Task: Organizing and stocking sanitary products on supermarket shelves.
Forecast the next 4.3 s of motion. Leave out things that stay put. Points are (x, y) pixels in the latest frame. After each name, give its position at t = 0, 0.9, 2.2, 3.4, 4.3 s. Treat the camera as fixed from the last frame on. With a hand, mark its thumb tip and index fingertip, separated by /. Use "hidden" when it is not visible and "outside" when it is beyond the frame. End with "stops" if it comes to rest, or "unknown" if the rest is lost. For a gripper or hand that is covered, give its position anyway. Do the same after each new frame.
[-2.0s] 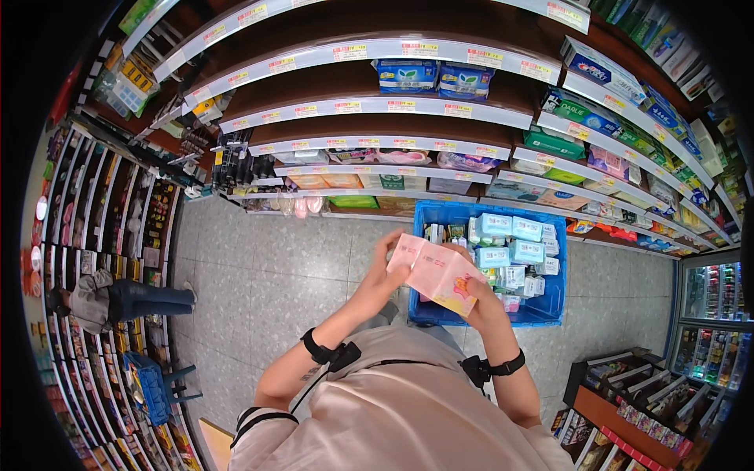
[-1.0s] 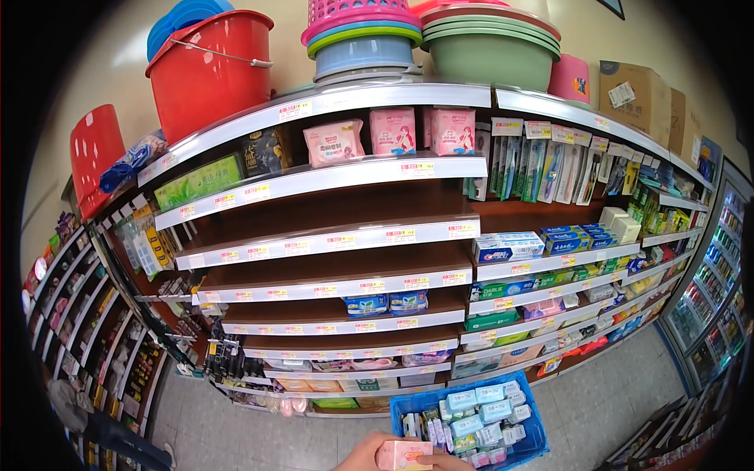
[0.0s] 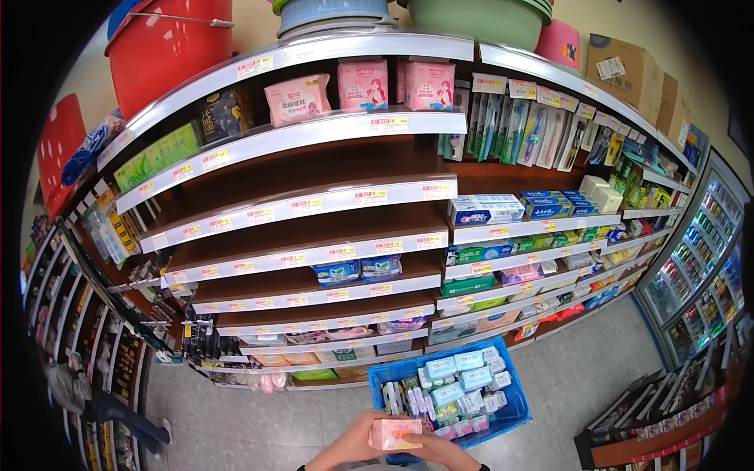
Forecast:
pair of light pink sanitary pad packs: (396, 433) (381, 427) (375, 425) (387, 424) (442, 287)
left hand: (394, 451)/(387, 418) (385, 445)/(372, 409) (367, 448)/(353, 401) (379, 438)/(377, 405) (351, 428)/(342, 402)
right hand: (403, 435)/(391, 425) (403, 460)/(390, 408) (387, 450)/(389, 410) (393, 433)/(391, 402) (449, 306)/(457, 260)

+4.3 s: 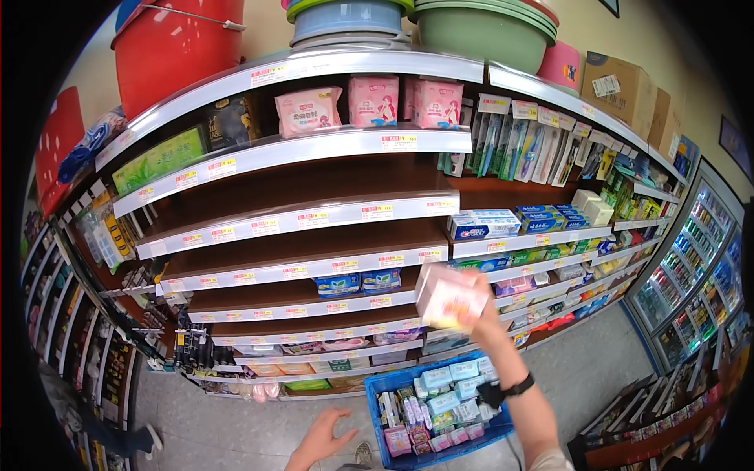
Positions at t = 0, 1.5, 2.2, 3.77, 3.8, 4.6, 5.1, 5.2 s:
pair of light pink sanitary pad packs: (450, 299) (445, 174) stops
left hand: (356, 437)/(347, 412) outside outside outside outside outside stops
right hand: (458, 318)/(464, 274) (447, 167)/(452, 147) (441, 174)/(438, 152) (427, 176)/(426, 159) (427, 176)/(426, 159) (419, 180)/(422, 160) (425, 185)/(434, 160) (420, 223)/(425, 208)

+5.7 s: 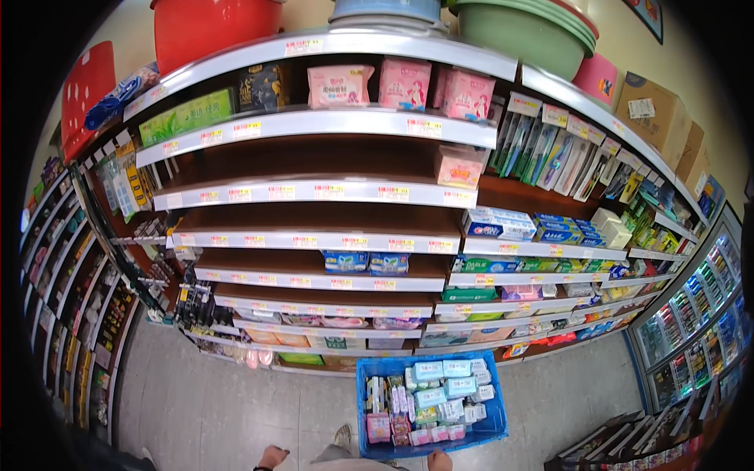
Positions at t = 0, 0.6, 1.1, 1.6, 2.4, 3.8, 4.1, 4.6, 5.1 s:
left hand: (289, 454)/(282, 456) outside/(292, 470) outside outside (271, 467)/(267, 467) outside outside outside outside
right hand: (423, 459)/(431, 449) (433, 459)/(451, 448) (429, 455)/(447, 445) (415, 453)/(434, 445) (416, 468)/(430, 457) outside (452, 458)/(456, 462) (420, 451)/(426, 452) (378, 437)/(395, 435)

